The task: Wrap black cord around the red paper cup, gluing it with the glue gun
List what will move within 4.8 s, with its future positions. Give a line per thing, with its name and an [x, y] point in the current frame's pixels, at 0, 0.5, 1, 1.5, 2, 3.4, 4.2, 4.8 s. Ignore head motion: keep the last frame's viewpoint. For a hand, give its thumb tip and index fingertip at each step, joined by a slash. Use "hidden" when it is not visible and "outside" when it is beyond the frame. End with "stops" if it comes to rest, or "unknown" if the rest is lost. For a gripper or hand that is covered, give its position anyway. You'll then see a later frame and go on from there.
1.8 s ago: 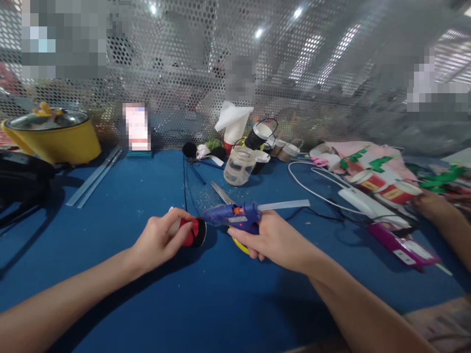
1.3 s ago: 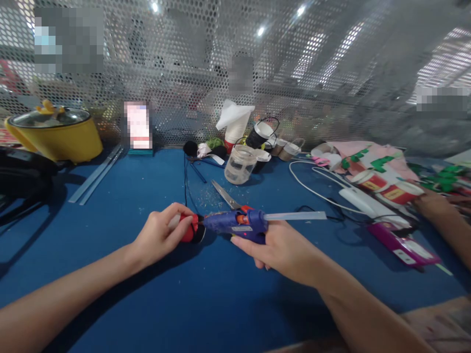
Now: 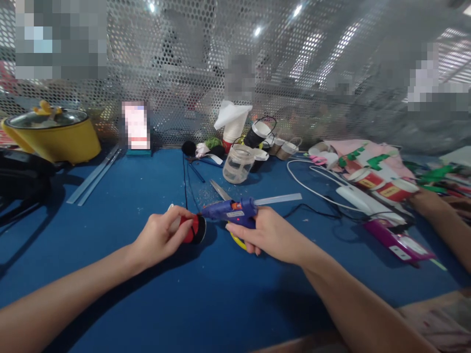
red paper cup: [189, 229] [186, 216] [183, 211] [185, 212] [187, 220] [191, 229] [189, 229] [184, 216]
blue glue gun: [233, 211] [245, 172] [251, 153] [254, 150] stops
black cord: [185, 188] [185, 188] [185, 188] [185, 188] [200, 196] [199, 201] [194, 197] [188, 187]
left hand: [189, 222]/[192, 220] [183, 209]/[186, 205] [179, 203]/[182, 202] [181, 208]/[185, 205] [186, 212]/[188, 206] [187, 225]/[192, 217] [186, 226]/[189, 216] [181, 213]/[184, 202]
right hand: [227, 226]/[240, 241] [240, 184]/[243, 186] [248, 147]/[245, 158] [222, 167]/[222, 188] [195, 184]/[192, 190] [193, 194]/[194, 203] [188, 203]/[196, 213] [203, 181]/[209, 205]

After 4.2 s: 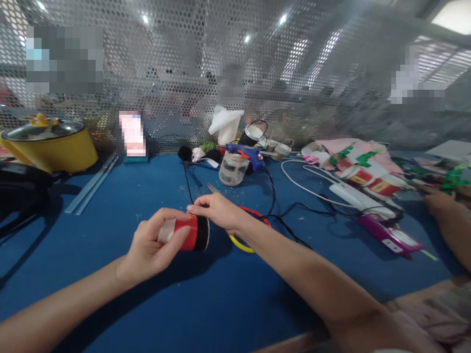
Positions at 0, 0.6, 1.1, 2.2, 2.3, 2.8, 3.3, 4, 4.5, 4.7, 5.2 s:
red paper cup: [188, 233] [182, 220] [180, 222] stops
blue glue gun: [247, 155] [247, 155] [247, 155] [243, 156] [243, 155] [253, 166] [225, 212] [223, 228] [223, 226] [223, 227] [223, 231]
black cord: [192, 201] [185, 192] [183, 186] [177, 188] stops
left hand: [184, 230]/[187, 221] [179, 218]/[182, 207] [182, 203]/[188, 196] [180, 209]/[183, 214] stops
right hand: [186, 208]/[194, 217] [200, 186]/[206, 208] [194, 229]/[207, 234] [246, 152]/[247, 164] [244, 155]/[245, 162] [246, 186]/[239, 185] [218, 228]/[225, 235] [218, 237]/[220, 239] [219, 237]/[225, 240] [219, 237]/[226, 240] [219, 241]/[226, 246]

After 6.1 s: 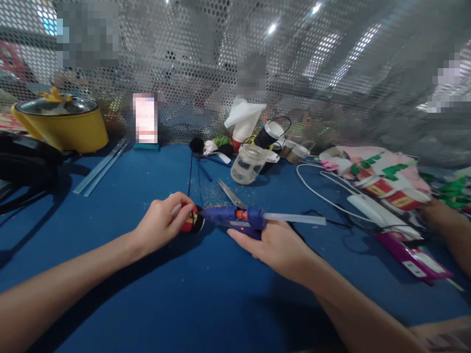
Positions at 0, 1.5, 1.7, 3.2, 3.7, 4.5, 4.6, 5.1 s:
red paper cup: [190, 220] [188, 218] [190, 219] [190, 220] [188, 214] [189, 209] [188, 209] [197, 220]
blue glue gun: [238, 218] [238, 222] hidden [240, 217] [251, 195] [265, 152] stops
left hand: [192, 206]/[192, 209] [191, 203]/[190, 208] [192, 207]/[191, 211] [191, 207]/[191, 210] [187, 203]/[187, 207] [185, 199]/[187, 202] [185, 199]/[187, 202] [193, 211]/[195, 211]

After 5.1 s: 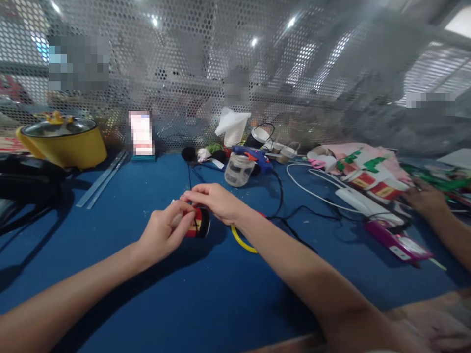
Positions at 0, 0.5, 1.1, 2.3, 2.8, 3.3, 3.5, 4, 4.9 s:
red paper cup: [194, 223] [187, 224] [195, 229] [190, 225] [187, 216] [191, 224] [187, 217] [184, 218] [193, 224]
black cord: [191, 186] [202, 201] [203, 204] [194, 195] [188, 185] [192, 190] [188, 185] [186, 187] [191, 186]
left hand: [190, 214]/[192, 214] [191, 202]/[188, 207] [195, 211]/[194, 216] [188, 211]/[188, 209] [186, 205]/[187, 202] [191, 211]/[193, 207] [188, 204]/[188, 202] [186, 193]/[186, 197] [197, 208]/[200, 203]
right hand: [184, 191]/[185, 202] [199, 180]/[202, 192] [197, 186]/[202, 197] [190, 200]/[198, 211] [208, 187]/[210, 210] [205, 216]/[207, 219] [212, 220]/[214, 224] [198, 231]/[207, 225] [209, 220]/[211, 223]

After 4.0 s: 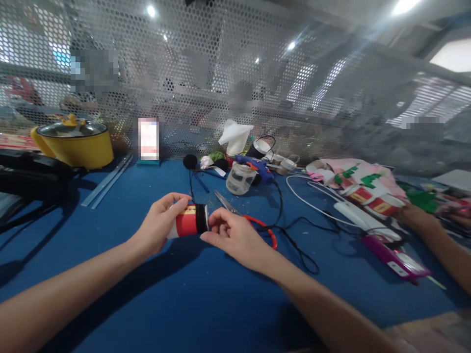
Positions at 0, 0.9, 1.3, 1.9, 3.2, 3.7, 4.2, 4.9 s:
red paper cup: [188, 221] [196, 228] [198, 228] [198, 230] [199, 236] [195, 229] stops
blue glue gun: [255, 167] [255, 167] [255, 167] [255, 167] [255, 167] [255, 165] [272, 156] [241, 222]
left hand: [192, 196]/[191, 201] [202, 211]/[205, 208] [203, 218]/[206, 214] [204, 218]/[207, 214] [202, 222]/[204, 224] [196, 215]/[196, 220] stops
right hand: [202, 235]/[210, 229] [213, 224]/[214, 228] [208, 233]/[213, 230] [208, 233]/[213, 231] [244, 198]/[240, 201] [259, 162]/[260, 173] [262, 172]/[259, 171] [236, 238]/[243, 249]

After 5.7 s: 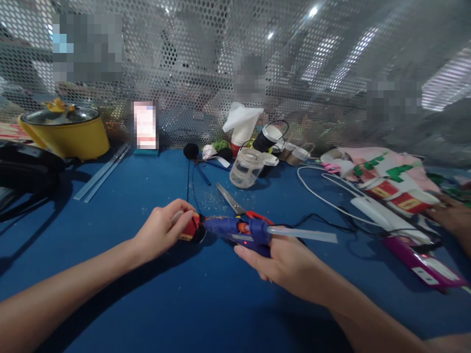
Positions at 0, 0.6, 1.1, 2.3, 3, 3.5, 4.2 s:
blue glue gun: [240, 230] [241, 232] [243, 225] [244, 225] [240, 235] [239, 217] [244, 224]
left hand: [192, 212]/[193, 216] [192, 213]/[194, 216] [193, 217]/[195, 219] [192, 219]/[195, 219] [192, 214]/[194, 217] [192, 223]/[197, 223] [192, 220]/[196, 220]
right hand: [236, 248]/[244, 260] [235, 247]/[241, 257] [237, 244]/[240, 250] [236, 241]/[242, 249] [237, 253]/[248, 263] [234, 233]/[250, 251] [239, 242]/[247, 255]

